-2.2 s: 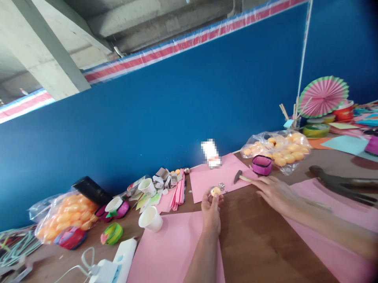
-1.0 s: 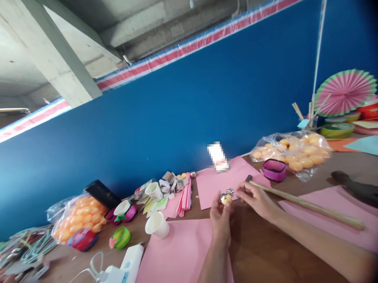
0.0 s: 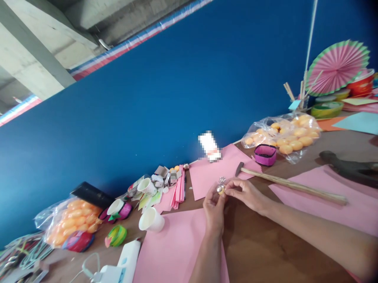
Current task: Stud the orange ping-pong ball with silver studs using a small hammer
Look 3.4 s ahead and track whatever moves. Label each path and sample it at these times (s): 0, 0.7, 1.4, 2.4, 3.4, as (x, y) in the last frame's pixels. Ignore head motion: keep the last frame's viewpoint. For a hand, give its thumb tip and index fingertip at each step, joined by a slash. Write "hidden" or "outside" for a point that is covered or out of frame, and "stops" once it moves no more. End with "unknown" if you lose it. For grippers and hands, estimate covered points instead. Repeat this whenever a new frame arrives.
right hand: (226, 190)/(227, 194) (226, 190)/(227, 194) (226, 191)/(228, 196) (228, 189)/(229, 190) (226, 188)/(223, 186)

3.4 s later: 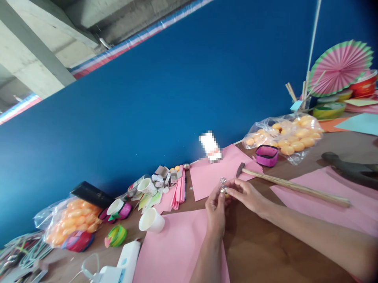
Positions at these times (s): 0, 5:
left hand: (223, 194)/(221, 183) (221, 193)/(212, 183)
right hand: (227, 189)/(224, 187) (285, 183)/(268, 175)

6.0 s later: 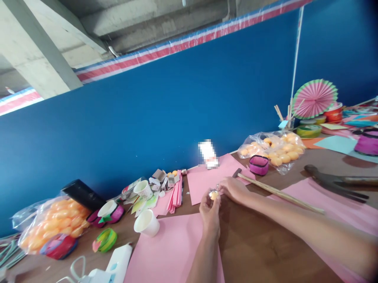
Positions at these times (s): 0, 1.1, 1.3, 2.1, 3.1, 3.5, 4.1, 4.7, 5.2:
orange ping-pong ball with silver studs: (214, 195) (220, 196) (221, 196) (222, 197) stops
left hand: (218, 196)/(210, 188) (223, 199)/(214, 188) (225, 198)/(217, 187) (228, 199)/(219, 187) (229, 201)/(221, 189) (229, 201)/(223, 190) (229, 203)/(223, 190) (223, 196)/(222, 188) (220, 197)/(220, 190)
right hand: (223, 189)/(221, 191) (228, 191)/(227, 193) (228, 193)/(227, 194) (228, 195)/(229, 201) (228, 198)/(231, 203) (228, 197)/(230, 201) (229, 198)/(231, 200) (228, 197)/(226, 194) (227, 199)/(221, 188)

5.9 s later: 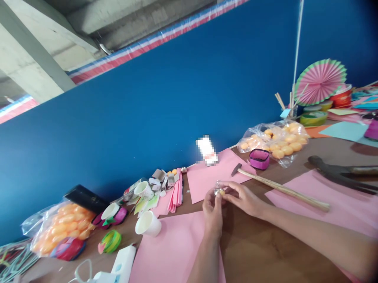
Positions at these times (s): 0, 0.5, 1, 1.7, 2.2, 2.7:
small wooden-handled hammer: (275, 186) (275, 186) (268, 186) (258, 199) (265, 183) (276, 186)
left hand: (218, 194)/(217, 187) (211, 193)/(209, 185) (218, 194)/(211, 185) stops
right hand: (225, 194)/(219, 184) (251, 181)/(245, 174) (272, 190)/(258, 182) (271, 207)/(255, 195) (266, 184)/(254, 177) (294, 219)/(275, 206)

